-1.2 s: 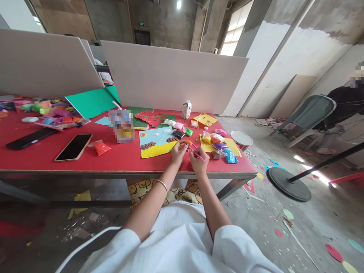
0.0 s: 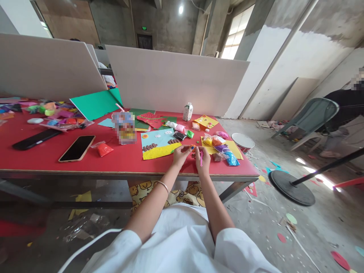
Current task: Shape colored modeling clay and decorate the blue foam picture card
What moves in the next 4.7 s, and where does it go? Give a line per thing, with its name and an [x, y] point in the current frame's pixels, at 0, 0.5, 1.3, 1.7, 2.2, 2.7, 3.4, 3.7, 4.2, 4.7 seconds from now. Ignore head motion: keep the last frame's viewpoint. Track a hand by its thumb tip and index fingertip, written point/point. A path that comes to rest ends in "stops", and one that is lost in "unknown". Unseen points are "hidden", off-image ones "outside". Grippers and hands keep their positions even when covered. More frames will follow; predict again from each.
orange clay ball: [192, 148] [193, 149] [183, 151] stops
pink sculpting tool: [200, 157] [202, 158] [201, 156] [198, 152] [195, 150] [194, 153] [195, 150] stops
left hand: [194, 147]/[192, 147] [191, 147]/[192, 149] [184, 145]/[192, 141] stops
right hand: [196, 147]/[195, 150] [196, 146]/[194, 150] [198, 145]/[195, 145] [191, 147]/[191, 146] [189, 147]/[187, 147] [189, 148]/[191, 147] [190, 148]/[186, 146] [188, 149]/[189, 149] stops

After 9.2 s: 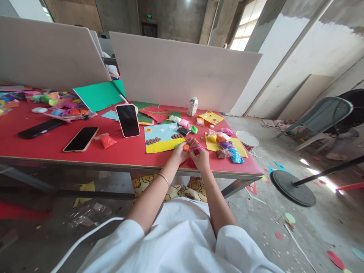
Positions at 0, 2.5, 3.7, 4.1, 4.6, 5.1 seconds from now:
pink sculpting tool: [197, 149] [191, 129] [193, 148] stops
right hand: [191, 151]/[189, 150] [183, 128]/[180, 128] [188, 148]/[187, 149] stops

